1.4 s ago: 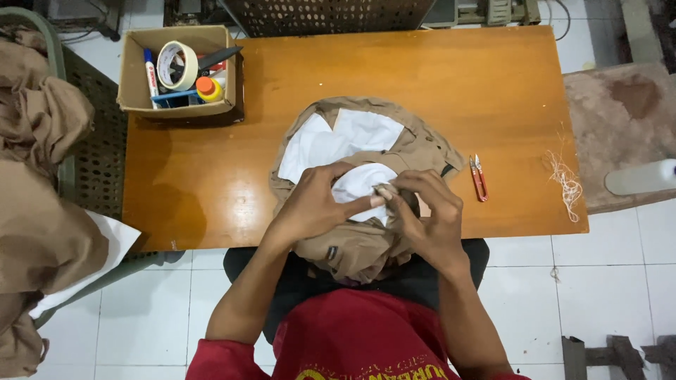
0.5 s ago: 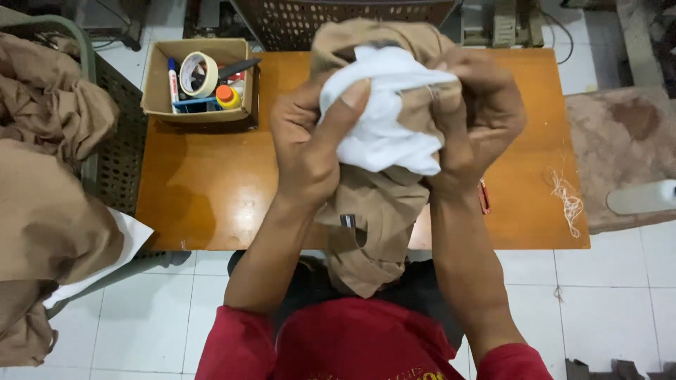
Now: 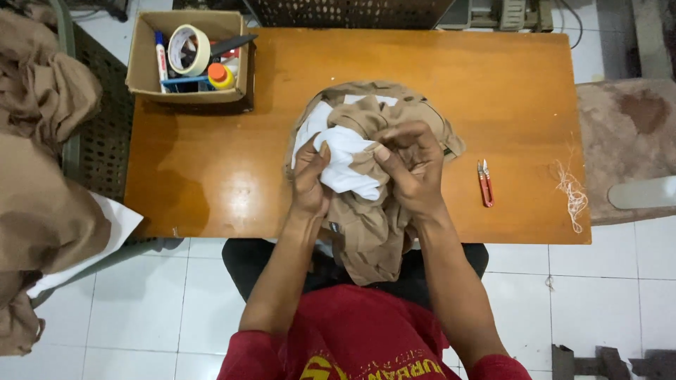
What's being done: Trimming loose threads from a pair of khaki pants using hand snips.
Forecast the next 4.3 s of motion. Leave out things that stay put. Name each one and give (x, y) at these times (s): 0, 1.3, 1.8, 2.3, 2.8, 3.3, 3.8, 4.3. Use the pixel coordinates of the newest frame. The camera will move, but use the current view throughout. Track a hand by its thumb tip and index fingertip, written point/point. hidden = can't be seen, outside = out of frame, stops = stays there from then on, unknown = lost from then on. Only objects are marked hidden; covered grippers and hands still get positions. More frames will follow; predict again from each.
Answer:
left hand: (326, 140)/(336, 139) (359, 165)/(361, 162) (367, 160)/(362, 172) (377, 152)/(377, 160) (378, 157)/(377, 164) (363, 175)/(374, 165) (345, 196)/(371, 161) (351, 198)/(348, 178)
right hand: (380, 145)/(385, 133) (387, 165)/(382, 169) (381, 178)/(377, 185) (380, 183)/(380, 185) (388, 186)/(383, 192) (383, 196)/(398, 175) (379, 197)/(375, 184) (383, 190)/(387, 191)

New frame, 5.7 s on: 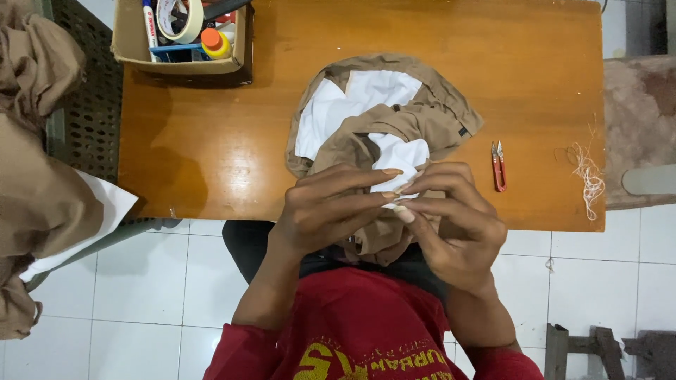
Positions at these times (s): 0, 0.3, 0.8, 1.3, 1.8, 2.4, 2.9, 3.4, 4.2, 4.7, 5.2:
red thread snips: (499, 166) (495, 165) (493, 164) (518, 203) (473, 250) (476, 247) (484, 253) (492, 240) (454, 253) (449, 245) (449, 238)
left hand: (390, 198)/(398, 202) (389, 200)/(397, 205) (407, 213)/(411, 215) (412, 210)/(431, 203) (424, 213)/(439, 204) (424, 218)/(434, 214) (438, 223)/(444, 224) (430, 228)/(438, 231) (425, 227)/(432, 213) (424, 234)/(435, 218) (434, 230)/(442, 219)
right hand: (399, 205)/(399, 202) (472, 185)/(479, 147) (489, 167)/(502, 169) (497, 203)/(514, 185) (431, 212)/(436, 207) (416, 231)/(438, 204) (434, 219)/(438, 220) (441, 220)/(442, 226) (457, 261)/(464, 238) (451, 253)/(456, 232) (450, 246)/(457, 227)

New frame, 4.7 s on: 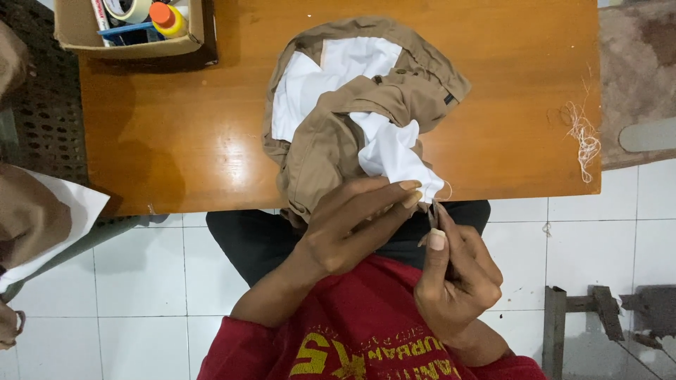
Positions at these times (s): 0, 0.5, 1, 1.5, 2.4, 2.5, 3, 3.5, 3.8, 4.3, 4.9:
red thread snips: (435, 224) (435, 216) (434, 214) (442, 231) (465, 217) (467, 215) (475, 219) (476, 244) (491, 221) (503, 207) (413, 198)
left hand: (405, 216)/(414, 198) (416, 211)/(421, 199) (419, 209)/(419, 198) (412, 201)/(409, 191) (382, 208)/(364, 213) (369, 199)/(359, 207) (309, 164)/(299, 166) (290, 136)/(265, 126) (348, 149)/(314, 112) (345, 145)/(342, 123) (349, 151)/(356, 150)
right hand: (437, 233)/(442, 210) (436, 225)/(443, 204) (434, 225)/(443, 205) (442, 240)/(447, 214) (439, 198)/(429, 212) (442, 198)/(431, 212) (451, 193)/(444, 209) (453, 247)/(471, 261) (452, 216)/(462, 212) (462, 189)/(472, 181) (378, 167)/(368, 155)

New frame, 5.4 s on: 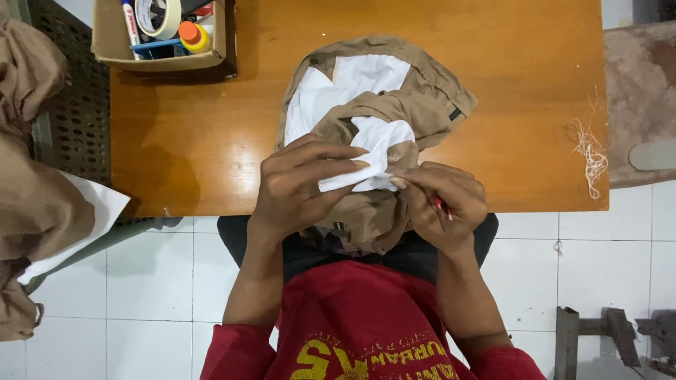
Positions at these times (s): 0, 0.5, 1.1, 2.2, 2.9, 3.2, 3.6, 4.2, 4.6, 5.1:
red thread snips: (441, 209) (456, 259) (456, 269) (439, 221) (434, 211) (434, 204) (448, 197) (455, 196) (468, 188) (504, 191)
left hand: (366, 175)/(366, 170) (373, 193)/(373, 187) (368, 187)/(366, 185) (374, 190)/(374, 187) (372, 171)/(375, 171) (367, 172)/(371, 169) (365, 178)/(371, 178) (366, 182)/(372, 179) (372, 188)/(376, 180) (368, 197)/(378, 198)
right hand: (396, 172)/(393, 172) (414, 205)/(412, 207) (410, 223)/(413, 215) (404, 183)/(403, 181) (379, 189)/(389, 175) (393, 181)/(389, 181) (399, 176)/(395, 182) (401, 173)/(405, 175) (413, 160)/(417, 159) (441, 140)/(441, 141)

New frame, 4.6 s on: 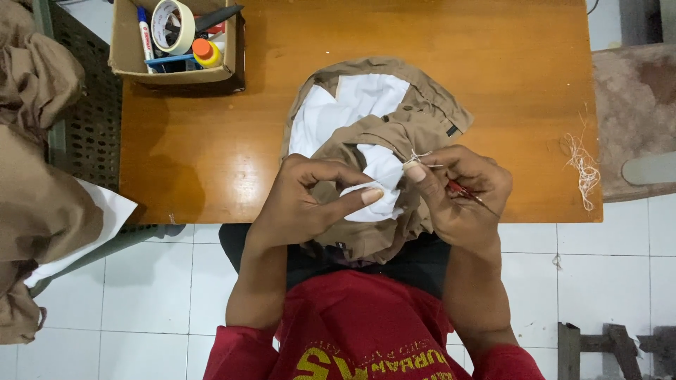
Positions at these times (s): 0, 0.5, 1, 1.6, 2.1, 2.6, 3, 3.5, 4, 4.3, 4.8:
red thread snips: (467, 194) (500, 195) (488, 187) (452, 241) (444, 225) (504, 206) (533, 195) (551, 201) (538, 225) (552, 183) (431, 205)
left hand: (376, 191)/(379, 185) (372, 200)/(381, 201) (371, 193)/(384, 184) (371, 203)/(382, 187) (377, 209)/(380, 202) (367, 207)/(366, 202) (320, 197)/(321, 193) (282, 157)/(278, 159) (387, 176)/(390, 170) (386, 183)/(387, 188) (387, 185)/(384, 193)
right hand: (414, 167)/(418, 167) (441, 147)/(440, 148) (433, 148)/(440, 128) (385, 196)/(386, 192) (396, 196)/(397, 190) (455, 164)/(461, 176) (502, 146)/(495, 160) (526, 147)/(517, 162) (494, 168)/(480, 181) (528, 132)/(520, 142) (391, 184)/(395, 166)

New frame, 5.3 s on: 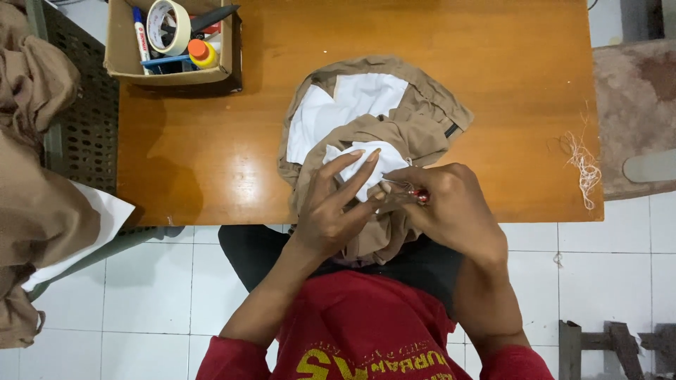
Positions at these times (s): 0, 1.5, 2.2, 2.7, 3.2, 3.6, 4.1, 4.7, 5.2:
red thread snips: (416, 195) (463, 218) (466, 207) (522, 208) (625, 211) (570, 214) (511, 217) (451, 220) (455, 229)
left hand: (384, 192)/(380, 203) (386, 208)/(383, 187) (391, 208)/(394, 200) (359, 205)/(358, 185) (349, 214)/(336, 206) (340, 203)/(327, 193) (350, 184)/(330, 156) (397, 186)/(392, 193) (396, 192)/(403, 195)
right hand: (393, 189)/(389, 175) (412, 203)/(416, 183) (409, 192)/(404, 191) (450, 175)/(454, 182) (575, 158)/(575, 193) (657, 162)/(640, 170) (641, 170)/(641, 219) (411, 213)/(417, 179) (412, 208)/(421, 178)

